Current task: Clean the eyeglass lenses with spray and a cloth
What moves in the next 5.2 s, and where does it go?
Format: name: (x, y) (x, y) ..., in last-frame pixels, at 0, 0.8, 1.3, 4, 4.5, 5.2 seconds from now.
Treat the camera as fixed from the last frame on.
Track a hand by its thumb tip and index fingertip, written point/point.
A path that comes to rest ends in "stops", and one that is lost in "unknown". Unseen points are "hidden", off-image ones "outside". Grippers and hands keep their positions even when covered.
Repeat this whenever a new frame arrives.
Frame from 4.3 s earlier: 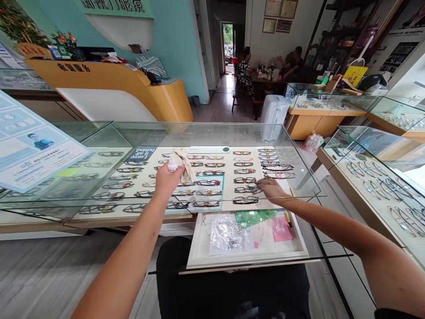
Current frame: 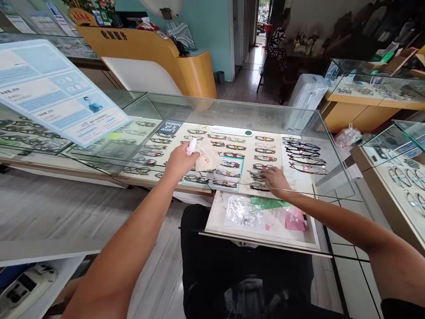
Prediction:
small white spray bottle: (191, 146) (203, 134) (205, 138) (204, 141) (206, 140) (208, 139)
beige cleaning cloth: (207, 156) (208, 162) (207, 167) stops
dark eyeglasses with yellow tags: (260, 176) (267, 176) (295, 136) (300, 138) stops
left hand: (198, 155)/(194, 155) (213, 132)/(207, 132) (214, 139)/(209, 137) (215, 147)/(213, 147) (217, 145)/(214, 145) (218, 145)/(215, 144)
right hand: (265, 179)/(258, 176) (285, 184)/(268, 179) (301, 136)/(301, 137) unknown

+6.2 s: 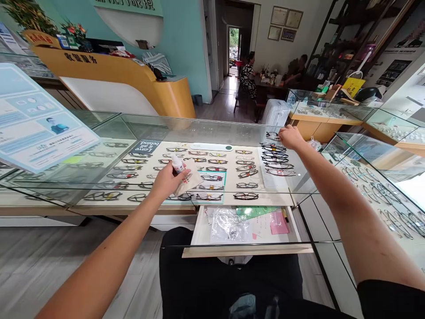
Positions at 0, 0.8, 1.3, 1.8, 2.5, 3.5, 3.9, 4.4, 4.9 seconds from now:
dark eyeglasses with yellow tags: (273, 148) (273, 148) (273, 148) (273, 148) (268, 141) stops
right hand: (281, 138)/(278, 140) (272, 140)/(271, 141) (271, 136)/(270, 138) (272, 141)/(272, 142) (273, 142)/(272, 143) (275, 157)/(275, 157) (278, 153)/(275, 153) (279, 170)/(280, 171) (277, 164)/(277, 164)

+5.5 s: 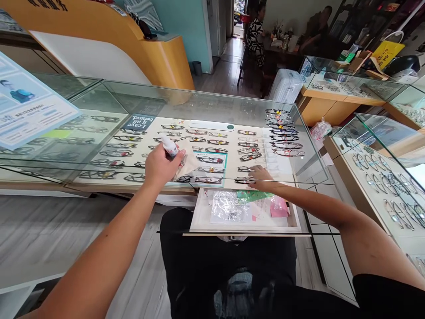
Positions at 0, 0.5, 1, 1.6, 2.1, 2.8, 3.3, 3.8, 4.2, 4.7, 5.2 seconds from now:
bunch of black round eyeglasses: (245, 179) (245, 175) (242, 186) (246, 147) (249, 148) (254, 147) stops
dark eyeglasses with red tags: (250, 154) (250, 154) (250, 154) hidden hidden hidden hidden (244, 160) (234, 211) (248, 130) (249, 132)
right hand: (249, 185)/(249, 177) (247, 177)/(250, 176) (246, 189)/(246, 186) (255, 150)/(253, 152) (256, 148)/(254, 147) (244, 181)/(243, 181) unknown

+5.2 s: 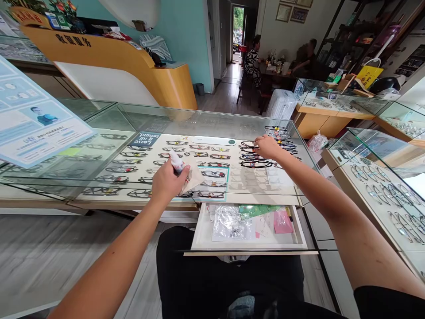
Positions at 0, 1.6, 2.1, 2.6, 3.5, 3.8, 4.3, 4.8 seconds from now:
thin dark-framed eyeglasses: hidden hidden hidden (242, 174) (250, 130) (249, 136) stops

